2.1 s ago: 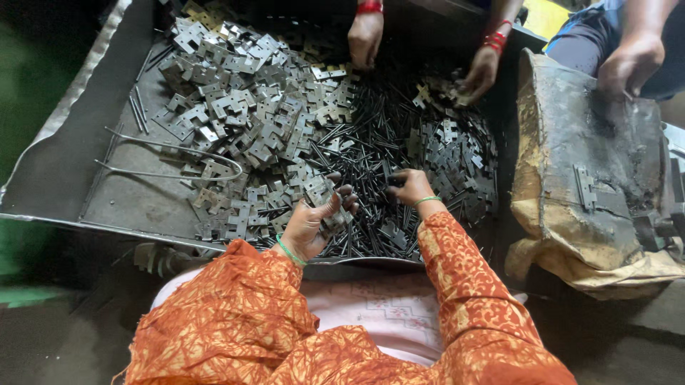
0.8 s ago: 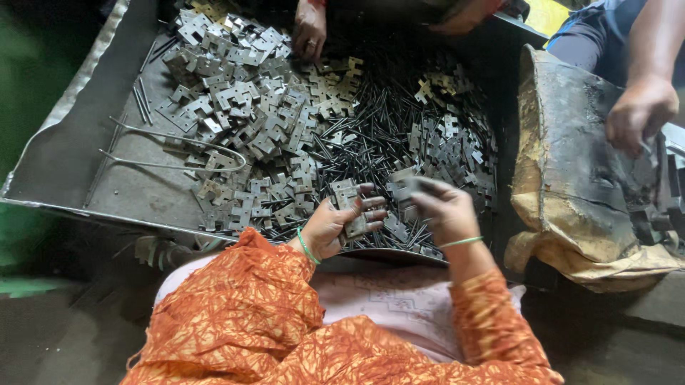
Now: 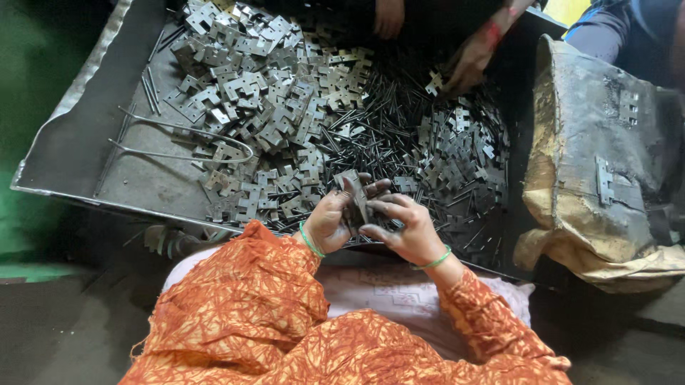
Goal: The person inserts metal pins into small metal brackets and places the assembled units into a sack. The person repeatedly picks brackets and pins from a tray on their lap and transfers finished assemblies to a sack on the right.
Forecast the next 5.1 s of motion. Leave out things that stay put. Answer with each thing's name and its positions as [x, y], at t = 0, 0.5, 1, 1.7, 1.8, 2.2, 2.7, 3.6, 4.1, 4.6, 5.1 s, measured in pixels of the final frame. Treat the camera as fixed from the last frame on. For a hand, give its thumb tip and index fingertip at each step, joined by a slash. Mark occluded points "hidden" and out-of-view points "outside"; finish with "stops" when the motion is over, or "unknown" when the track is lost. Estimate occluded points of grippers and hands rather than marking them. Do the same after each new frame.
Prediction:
bunch of steel hinge leaves: [353, 199] [370, 216] [344, 193] [331, 188] [333, 187] [344, 190] [343, 198] [342, 191] [338, 186] [349, 203] [348, 195]
rusty hinge piece: hidden hidden hidden hidden hidden [400, 170] [514, 150] [604, 181] [604, 181] hidden hidden
notched steel hinge piece: hidden hidden hidden [381, 173] [381, 173] [381, 173] [381, 173] [405, 169] [387, 174] [359, 190] [620, 183]
left hand: [350, 182]/[367, 178] [359, 187]/[389, 199] [333, 171]/[349, 165] [321, 167]/[332, 161] [321, 167]/[332, 160] [340, 174]/[350, 168] [336, 173]/[351, 171] [337, 176]/[350, 164] [332, 170]/[335, 159] [353, 181]/[356, 175] [327, 168]/[354, 171]
right hand: [375, 226]/[377, 203] [398, 211]/[386, 205] [404, 202]/[406, 176] [414, 154]/[404, 145] [414, 166]/[399, 154] [400, 185]/[400, 167] [518, 168]/[521, 155] [409, 175]/[404, 160] [379, 172]/[389, 164] [366, 198]/[363, 183] [620, 197]/[630, 191]

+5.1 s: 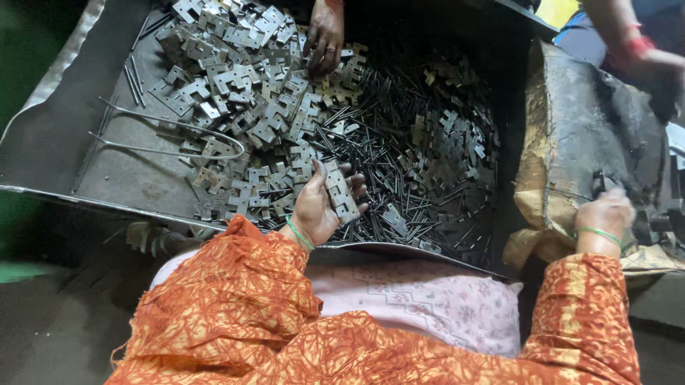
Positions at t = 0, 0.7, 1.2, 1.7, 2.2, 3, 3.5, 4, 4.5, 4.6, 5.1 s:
bunch of steel hinge leaves: [340, 192] [339, 188] [334, 187] [334, 191] [333, 184] [326, 188] [323, 176] [340, 195] [321, 184] [330, 188] [309, 169]
rusty hinge piece: hidden hidden hidden hidden hidden hidden [412, 145] [363, 180] [606, 183] [599, 174] [607, 189]
left hand: [320, 166]/[347, 168] [305, 165]/[330, 161] [337, 172]/[341, 165] [326, 170]/[327, 153] [331, 170]/[335, 153] [328, 166]/[329, 155] [337, 169]/[339, 159] [346, 183]/[351, 180] [336, 190]/[336, 173] [339, 193]/[338, 168] [329, 172]/[323, 160]
right hand: [604, 198]/[613, 192] [363, 205]/[371, 185] [375, 219]/[359, 203] [403, 223]/[402, 216] [399, 217]/[402, 206] [399, 191]/[379, 170] [403, 147]/[405, 139] [377, 193]/[372, 172] [602, 188]/[615, 166] [564, 184]/[580, 156] [389, 224]/[401, 202]

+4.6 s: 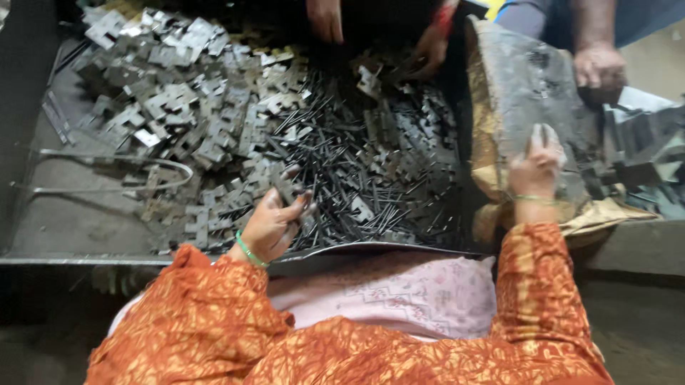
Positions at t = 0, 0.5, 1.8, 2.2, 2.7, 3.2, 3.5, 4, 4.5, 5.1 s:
bunch of steel hinge leaves: [291, 195] [264, 179] [266, 170] [307, 183] [304, 186] hidden hidden hidden hidden hidden
rusty hinge piece: [543, 139] [551, 153] stops
dark steel hinge piece: hidden hidden [350, 186] [368, 185] [347, 191] [375, 184] [588, 145] [565, 161] stops
left hand: [300, 198]/[296, 173] [285, 179]/[279, 167] [298, 172]/[283, 158] [326, 189]/[326, 172] [316, 196]/[320, 174] [291, 197]/[302, 193] [272, 185]/[280, 198] [281, 209]/[279, 204] [279, 221]/[276, 216] [268, 178]/[267, 176]
right hand: [515, 152]/[524, 124] [360, 219]/[368, 195] [361, 195]/[348, 182] [372, 194]/[377, 173] [357, 194]/[350, 175] [380, 191]/[380, 166] [569, 146]/[579, 123] [409, 176]/[413, 160] [375, 167]/[378, 132] [355, 189]/[351, 179]

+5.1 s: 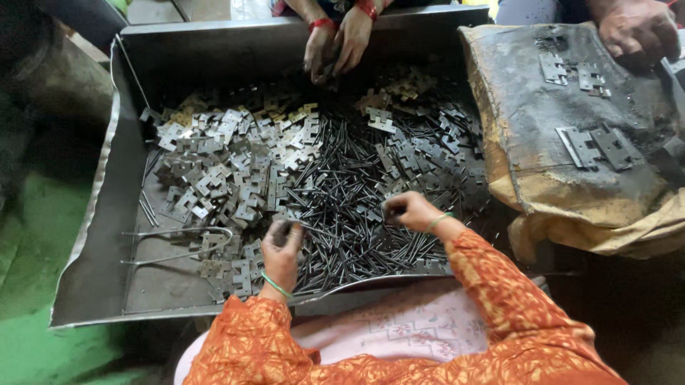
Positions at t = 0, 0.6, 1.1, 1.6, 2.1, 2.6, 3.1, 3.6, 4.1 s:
grey steel hinge piece: hidden [394, 204] [350, 245] [388, 204] [622, 118] [581, 148] [581, 148] [581, 148] hidden
shiny hinge leaf: hidden hidden hidden hidden hidden [291, 228] [306, 235] [319, 241] hidden
dull steel hinge leaf: hidden hidden hidden hidden hidden hidden [403, 216] [404, 204] [375, 217]
left hand: [299, 226]/[300, 224] [278, 235]/[279, 232] [325, 231]/[343, 222] [298, 215]/[286, 204] [303, 229]/[301, 219] [288, 209]/[296, 201] [345, 217]/[340, 210] [314, 208]/[320, 209] [331, 225]/[316, 217]
right hand: [387, 219]/[381, 210] [395, 231]/[386, 220] [366, 240]/[355, 224] [405, 213]/[397, 190] [625, 122]/[630, 112] [383, 214]/[392, 194] [402, 222]/[391, 206] [407, 201]/[407, 180] [382, 224]/[374, 201]

